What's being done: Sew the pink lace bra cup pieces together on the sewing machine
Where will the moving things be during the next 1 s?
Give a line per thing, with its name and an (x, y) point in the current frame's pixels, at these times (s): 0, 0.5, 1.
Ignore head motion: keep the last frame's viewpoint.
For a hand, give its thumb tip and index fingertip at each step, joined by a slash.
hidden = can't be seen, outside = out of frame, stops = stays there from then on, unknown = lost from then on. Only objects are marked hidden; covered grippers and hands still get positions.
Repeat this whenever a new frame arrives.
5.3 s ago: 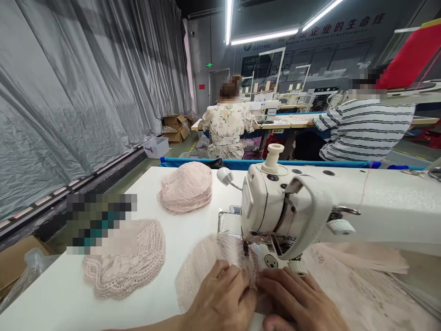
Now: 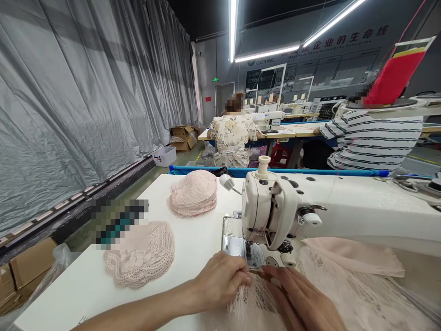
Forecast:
pink lace bra cup piece: (252, 303) (243, 288) (242, 277)
left hand: (244, 274)/(246, 286) (235, 255)/(237, 264) (235, 247)/(238, 254)

